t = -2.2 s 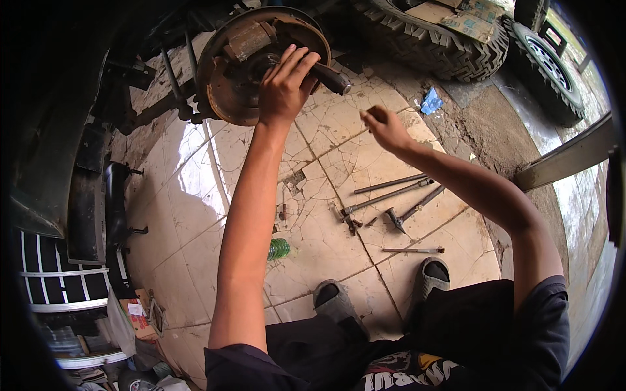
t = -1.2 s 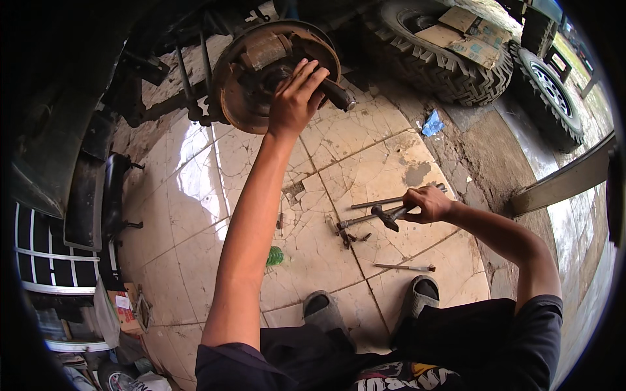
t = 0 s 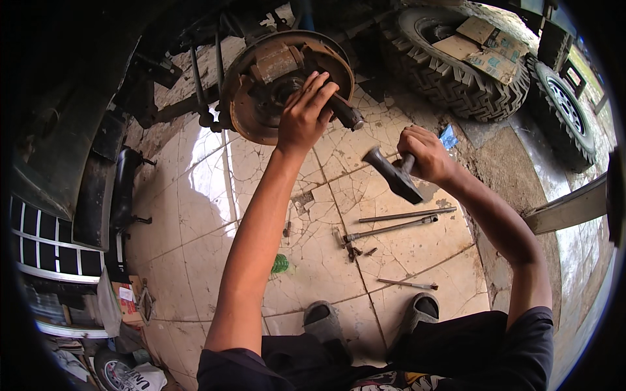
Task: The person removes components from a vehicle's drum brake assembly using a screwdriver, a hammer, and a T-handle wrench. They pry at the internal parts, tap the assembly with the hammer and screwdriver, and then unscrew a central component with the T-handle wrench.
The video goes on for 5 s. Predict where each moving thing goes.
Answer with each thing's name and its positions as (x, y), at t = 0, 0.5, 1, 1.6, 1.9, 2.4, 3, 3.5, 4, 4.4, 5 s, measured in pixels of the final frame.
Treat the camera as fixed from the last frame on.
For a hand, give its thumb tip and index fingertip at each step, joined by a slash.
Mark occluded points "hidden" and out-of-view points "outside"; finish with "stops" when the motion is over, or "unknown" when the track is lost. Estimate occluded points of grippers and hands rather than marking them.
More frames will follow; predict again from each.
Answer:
hammer: (404, 170) (405, 173) (396, 156) (410, 163) (406, 171) (404, 170) (401, 171) (400, 168) (403, 167) (400, 168) (395, 155)
right hand: (394, 162)/(405, 147) (397, 170)/(406, 153) (392, 163)/(403, 145) (400, 165)/(407, 151) (400, 170)/(405, 157) (394, 173)/(402, 159) (392, 174)/(400, 161) (391, 171)/(401, 157) (393, 171)/(403, 156) (390, 173)/(401, 158) (389, 168)/(399, 152)

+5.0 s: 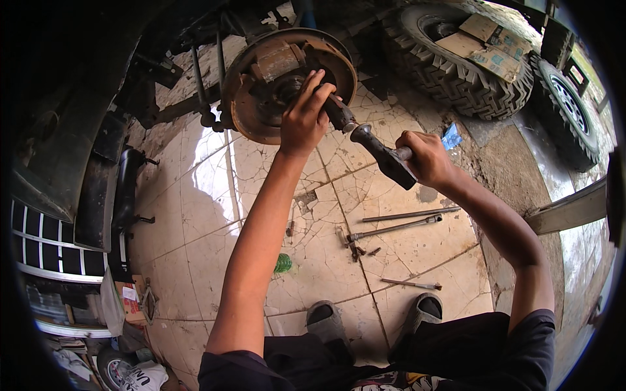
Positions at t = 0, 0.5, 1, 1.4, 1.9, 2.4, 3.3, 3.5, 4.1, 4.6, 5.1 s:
dark-handled screwdriver: (333, 105) (332, 104) (325, 102) (313, 94) (327, 114) (319, 147) (293, 126) (303, 129) (352, 154) (347, 139) (303, 129)
hammer: (398, 155) (389, 152) (394, 179) (385, 156) (406, 162) (383, 152) (332, 149) (340, 155) (390, 175) (387, 159) (343, 153)
left hand: (321, 101)/(331, 85) (323, 98)/(330, 84) (325, 97)/(324, 83) (329, 95)/(322, 81) (327, 106)/(331, 93) (310, 145)/(317, 131) (282, 113)/(292, 108) (291, 116)/(300, 109) (341, 151)/(351, 147) (338, 134)/(345, 136) (298, 126)/(306, 127)
right hand: (392, 168)/(402, 152) (388, 163)/(400, 148) (382, 167)/(396, 149) (384, 171)/(397, 152) (396, 166)/(402, 157) (351, 177)/(369, 177) (302, 153)/(312, 155) (312, 155)/(318, 158) (374, 174)/(364, 185) (360, 163)/(361, 170) (312, 168)/(323, 161)

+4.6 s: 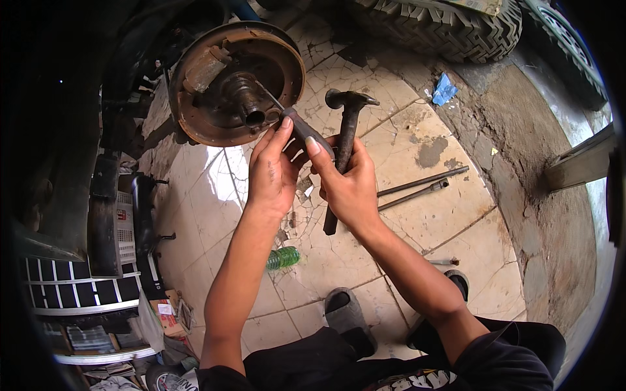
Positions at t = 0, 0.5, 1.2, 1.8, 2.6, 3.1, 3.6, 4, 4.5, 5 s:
dark-handled screwdriver: (295, 121) (247, 125) (235, 128) (233, 128) (236, 118) (233, 119) (229, 117) (240, 121) stops
hammer: (347, 132) (294, 139) (268, 140) (262, 140) (296, 174) (286, 215) (289, 213) (298, 208) (305, 198) (301, 198)
left hand: (283, 120)/(295, 119) (240, 124)/(253, 122) (228, 117)/(240, 119) (226, 115)/(241, 118) (223, 100)/(237, 108) (220, 98)/(236, 115) (217, 98)/(233, 116) (223, 103)/(242, 117) stops
right hand: (312, 145)/(323, 151) (263, 163)/(279, 152) (246, 153)/(256, 150) (241, 152)/(248, 152) (290, 187)/(296, 185) (273, 214)/(288, 195) (277, 208)/(282, 197) (292, 209)/(292, 203) (296, 206)/(296, 199) (288, 211)/(299, 202)

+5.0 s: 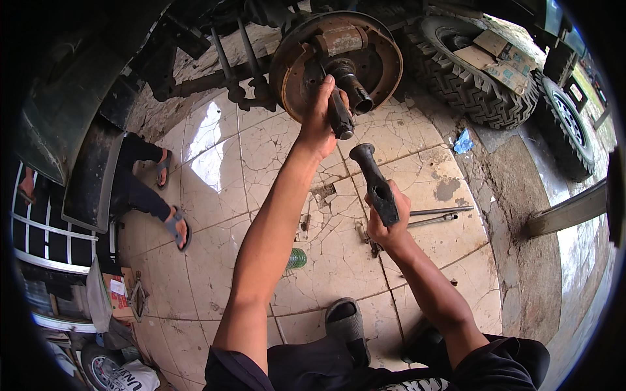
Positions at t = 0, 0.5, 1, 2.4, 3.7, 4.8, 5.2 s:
hammer: (380, 192) (374, 196) (372, 196) (366, 192) (367, 167) (387, 185) (383, 186)
right hand: (369, 200)/(371, 196) (367, 202)/(367, 197) (364, 203)/(365, 198) (359, 192)/(362, 184) (360, 182)/(364, 173) (373, 192)/(377, 182) (372, 194)/(375, 186)

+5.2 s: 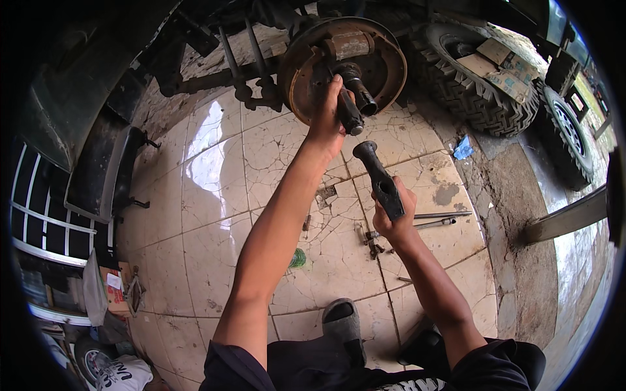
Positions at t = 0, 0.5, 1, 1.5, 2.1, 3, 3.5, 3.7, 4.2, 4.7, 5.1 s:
dark-handled screwdriver: (343, 99) (347, 97) (355, 92) (352, 92) (353, 92) (351, 90) (352, 90) (351, 91) (350, 92) (353, 96) (352, 100)
hammer: (385, 188) (391, 196) (405, 176) (400, 187) (392, 161) (412, 177) (405, 193) (392, 178) (401, 167) (402, 178) (407, 182)
left hand: (338, 77)/(348, 98) (341, 76)/(350, 98) (346, 73)/(355, 88) (343, 70)/(355, 89) (345, 73)/(356, 93) (343, 73)/(353, 88) (344, 72)/(353, 89) (344, 71)/(355, 87) (345, 73)/(352, 91) (346, 73)/(356, 95) (346, 75)/(354, 99)
right hand: (375, 195)/(377, 188) (378, 193)/(382, 188) (388, 185)/(387, 178) (379, 180)/(381, 184) (381, 175)/(380, 177) (396, 188)/(384, 179) (379, 180)/(377, 183) (378, 183)/(377, 186) (394, 183)/(381, 185) (396, 194)/(377, 189) (403, 197)/(381, 192)

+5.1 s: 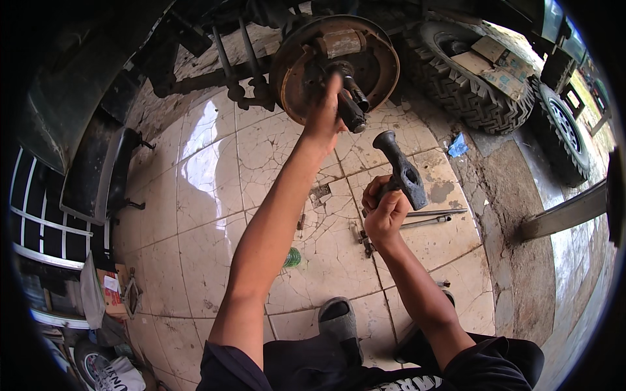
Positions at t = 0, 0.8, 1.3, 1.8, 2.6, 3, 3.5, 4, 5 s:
dark-handled screwdriver: (343, 99) (346, 98) (348, 98) (353, 92) (344, 115) (358, 222) (348, 223) (340, 231) (357, 240)
hammer: (399, 180) (395, 178) (397, 191) (401, 172) (402, 192) (390, 202) (409, 195) (407, 202) (407, 202)
T-handle socket wrench: (407, 226) (407, 226) (407, 226) (407, 226) (407, 226) (407, 226) (407, 226) (411, 233) (455, 202)
left hand: (337, 74)/(346, 98) (339, 73)/(348, 97) (341, 73)/(350, 93) (340, 70)/(350, 88) (340, 92)/(349, 114) (368, 211)/(358, 227) (358, 227)/(350, 227) (348, 241)/(335, 229) (352, 220)/(351, 220)
right hand: (395, 195)/(374, 190) (389, 193)/(370, 189) (387, 198)/(370, 191) (394, 187)/(375, 187) (399, 202)/(382, 199) (392, 207)/(402, 206) (408, 200)/(413, 195) (412, 244)/(411, 234) (392, 226)/(391, 220)

